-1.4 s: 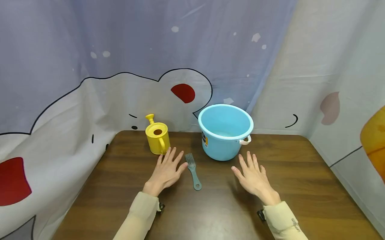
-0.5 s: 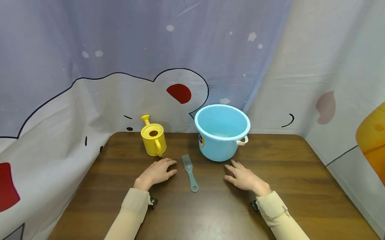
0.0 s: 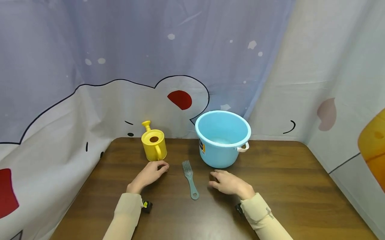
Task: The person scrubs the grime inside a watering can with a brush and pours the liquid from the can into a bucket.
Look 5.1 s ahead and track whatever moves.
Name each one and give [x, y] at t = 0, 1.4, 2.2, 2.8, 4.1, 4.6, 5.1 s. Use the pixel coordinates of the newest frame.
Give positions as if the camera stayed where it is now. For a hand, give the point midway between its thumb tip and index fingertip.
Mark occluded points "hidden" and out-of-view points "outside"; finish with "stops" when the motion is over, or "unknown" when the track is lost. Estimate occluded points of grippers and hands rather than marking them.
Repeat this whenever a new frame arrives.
yellow watering can: [154, 145] [154, 145] [151, 150] [151, 151] [161, 157] [164, 158] [167, 158]
gray-green scrub brush: [190, 179] [190, 179] [192, 170] [200, 165] [190, 152] [186, 156] [187, 157]
left hand: [169, 166] [164, 156] [153, 158] [150, 159] [160, 170] [163, 172] [166, 174]
right hand: [210, 177] [189, 173] [193, 173] [203, 168] [200, 158] stops

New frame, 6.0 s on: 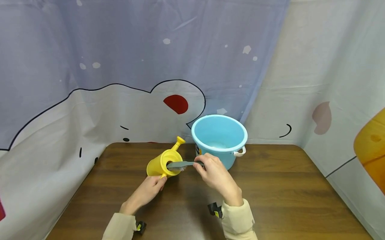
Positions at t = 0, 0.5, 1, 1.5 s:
gray-green scrub brush: [185, 164] [181, 167] [178, 171] [178, 173]
left hand: [164, 182] [167, 185] [171, 186] [171, 186]
right hand: [194, 163] [186, 167] [182, 170] [182, 172]

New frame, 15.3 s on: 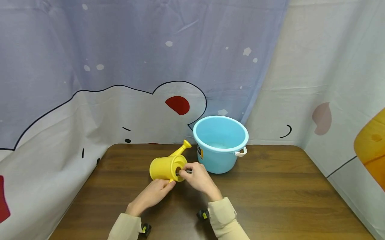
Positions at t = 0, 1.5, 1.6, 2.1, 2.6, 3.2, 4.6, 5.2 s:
gray-green scrub brush: [179, 173] [181, 172] [182, 172] [181, 172] [182, 172] [181, 173] [181, 171] [189, 170]
right hand: [181, 173] [184, 173] [185, 172] [184, 173] [185, 173] [184, 174] [182, 175] [191, 171]

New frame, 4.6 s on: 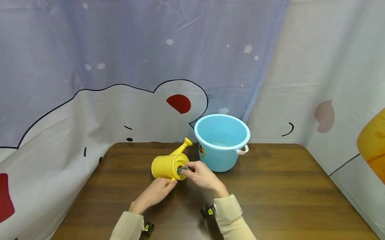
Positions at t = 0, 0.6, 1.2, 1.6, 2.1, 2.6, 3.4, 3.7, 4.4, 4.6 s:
gray-green scrub brush: [182, 169] [190, 168] [183, 170] [186, 171] [185, 170] [186, 172] [186, 170] [183, 171] [191, 171] [186, 170]
right hand: [184, 173] [193, 169] [184, 173] [189, 173] [188, 173] [190, 175] [189, 174] [184, 174] [192, 173] [188, 174]

